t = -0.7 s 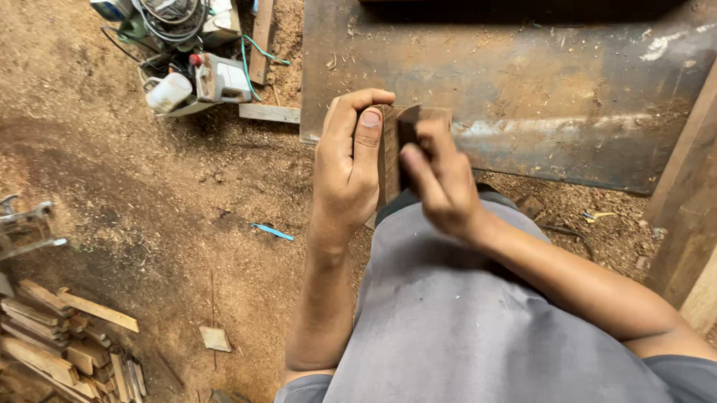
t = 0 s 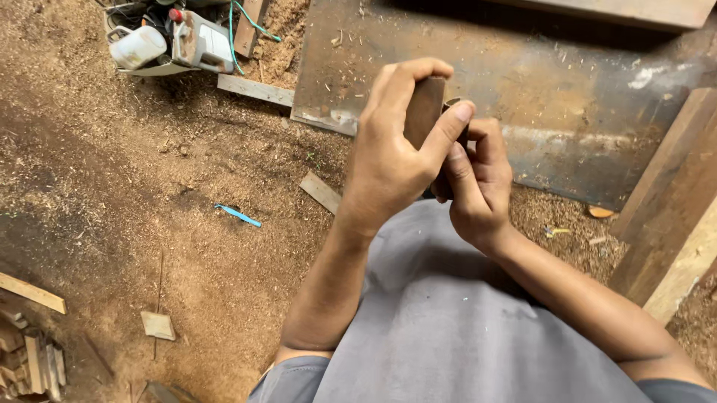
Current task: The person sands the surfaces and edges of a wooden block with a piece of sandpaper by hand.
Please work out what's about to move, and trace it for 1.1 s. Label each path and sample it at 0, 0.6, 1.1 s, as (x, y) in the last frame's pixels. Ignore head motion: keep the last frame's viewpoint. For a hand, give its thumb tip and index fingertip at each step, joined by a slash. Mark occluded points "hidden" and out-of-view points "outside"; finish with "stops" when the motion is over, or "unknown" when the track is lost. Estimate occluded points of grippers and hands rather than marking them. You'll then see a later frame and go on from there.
right hand: (454, 142)/(452, 136) (457, 110)/(451, 121) (457, 147)/(455, 141)

